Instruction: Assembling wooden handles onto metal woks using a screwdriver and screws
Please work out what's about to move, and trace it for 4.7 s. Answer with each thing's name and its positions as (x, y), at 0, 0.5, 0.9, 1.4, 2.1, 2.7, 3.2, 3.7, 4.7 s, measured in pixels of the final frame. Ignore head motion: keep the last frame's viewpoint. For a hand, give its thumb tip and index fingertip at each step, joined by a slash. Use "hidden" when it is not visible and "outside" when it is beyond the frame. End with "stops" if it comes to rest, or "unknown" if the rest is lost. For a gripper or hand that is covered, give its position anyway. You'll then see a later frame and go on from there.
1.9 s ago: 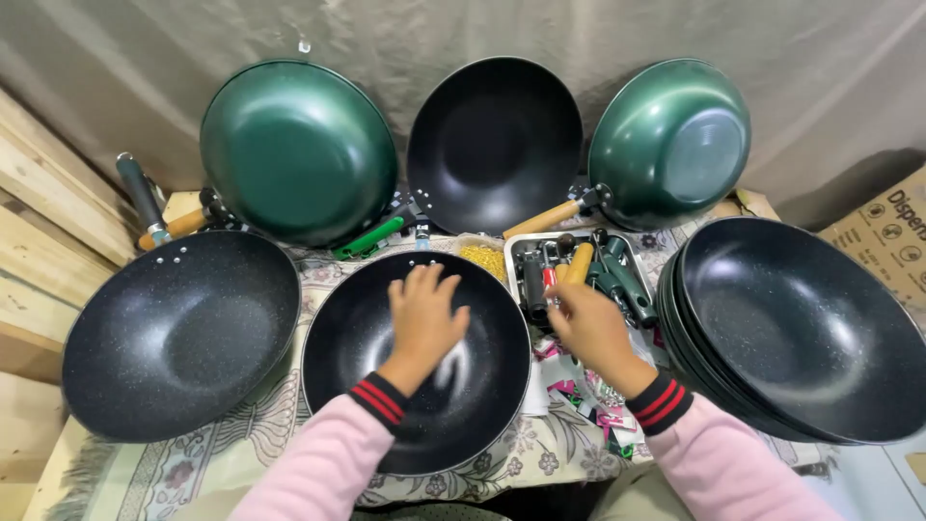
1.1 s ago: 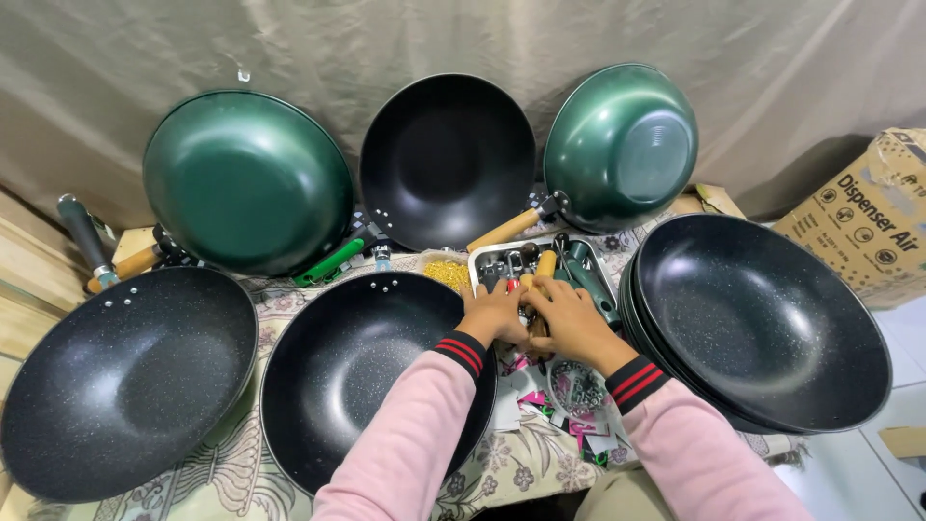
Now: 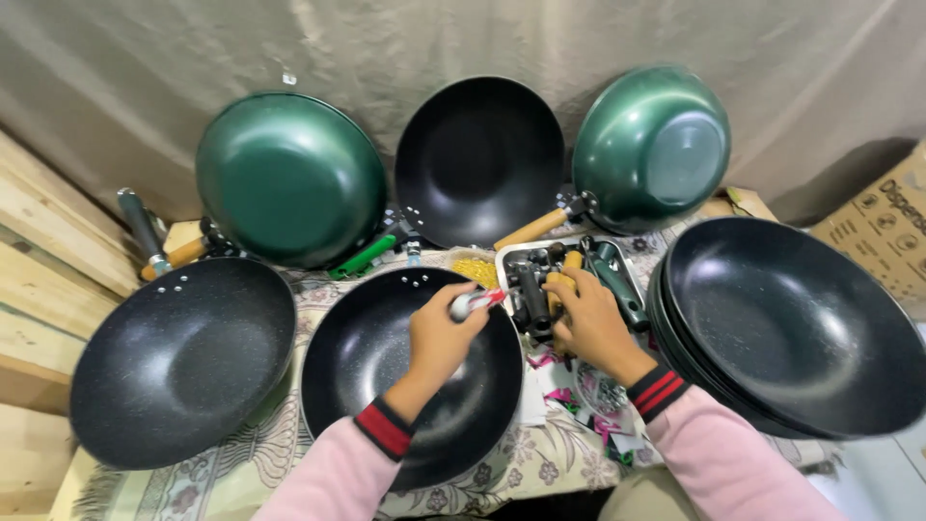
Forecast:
red and white screwdriver: (485, 300) (397, 322) (401, 333) (401, 338) (400, 336) stops
left hand: (484, 314)/(476, 287) (404, 351)/(392, 335) (409, 373)/(409, 362) (405, 363)/(408, 338) (408, 367)/(403, 338) (398, 364)/(406, 341) (411, 365)/(399, 345) (405, 367)/(399, 347) (396, 369)/(398, 345)
right hand: (564, 317)/(545, 285) (424, 321)/(423, 338) (406, 343)/(405, 350) (406, 345)/(402, 356) (402, 345)/(399, 353) (403, 340)/(398, 354) (398, 345)/(394, 354) (404, 337)/(403, 359) (399, 350)/(397, 361)

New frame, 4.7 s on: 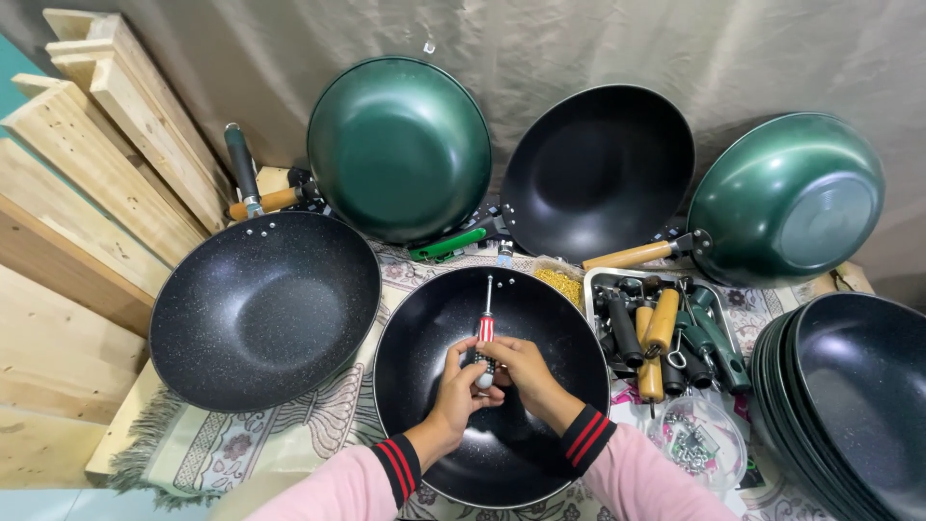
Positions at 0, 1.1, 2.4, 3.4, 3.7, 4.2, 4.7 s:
left hand: (477, 366)/(478, 341) (479, 364)/(479, 338) (479, 363)/(479, 343) (485, 372)/(484, 346) (490, 367)/(480, 348) (503, 382)/(478, 344) (499, 373)/(479, 343)

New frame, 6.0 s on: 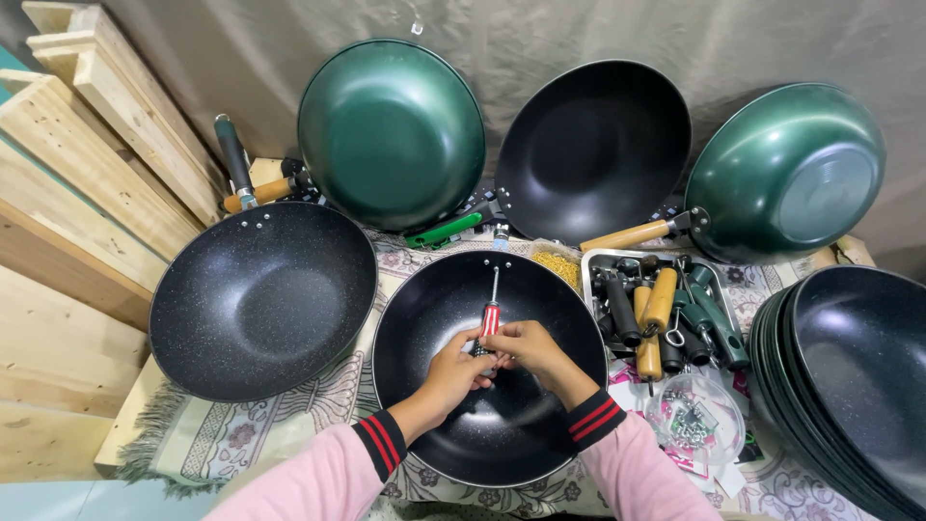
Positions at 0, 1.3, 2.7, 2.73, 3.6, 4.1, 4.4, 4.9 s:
right hand: (480, 340)/(490, 349) (477, 332)/(487, 344) (489, 323)/(491, 331) (488, 323)/(491, 331) (484, 326)/(489, 331) (486, 324)/(492, 328) stops

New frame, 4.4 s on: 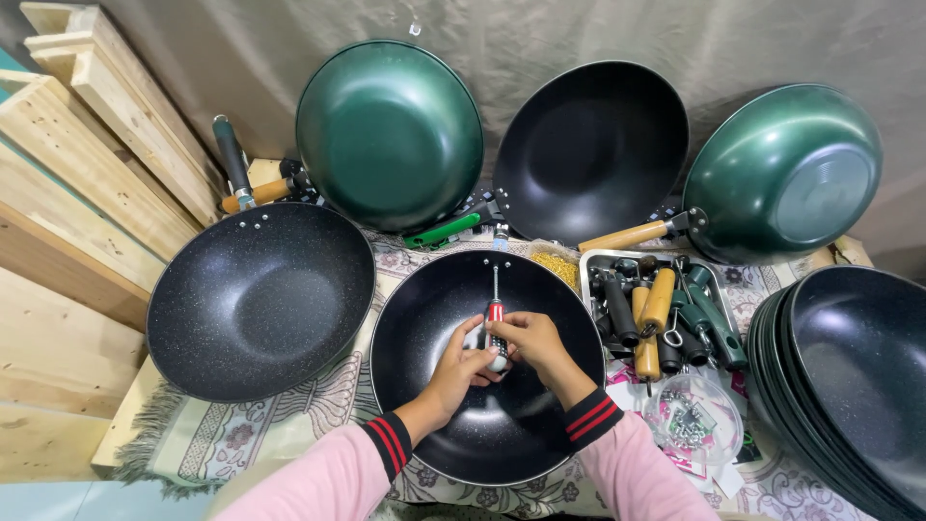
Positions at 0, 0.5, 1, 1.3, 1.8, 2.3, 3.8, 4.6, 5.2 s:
left hand: (494, 349)/(480, 316) (495, 352)/(478, 320) (502, 363)/(487, 326) (504, 362)/(491, 322) (499, 354)/(490, 320) (503, 360)/(491, 326) stops

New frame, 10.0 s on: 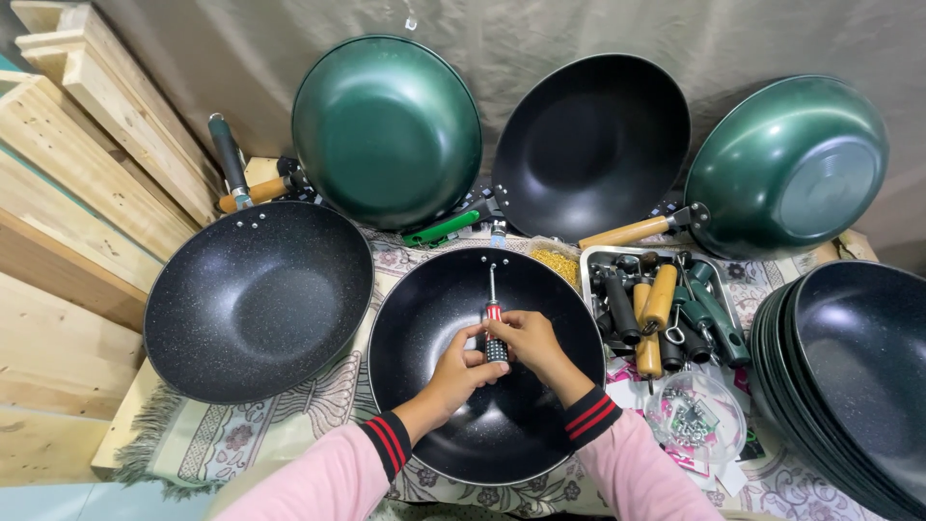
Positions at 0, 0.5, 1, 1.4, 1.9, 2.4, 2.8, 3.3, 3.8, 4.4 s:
left hand: (506, 369)/(488, 328) (505, 365)/(486, 326) (510, 365)/(484, 322) (505, 363)/(481, 322) (505, 356)/(481, 319) (508, 354)/(488, 314) (507, 357)/(485, 317) (504, 360)/(482, 319) (499, 354)/(479, 311) (502, 356)/(479, 310)

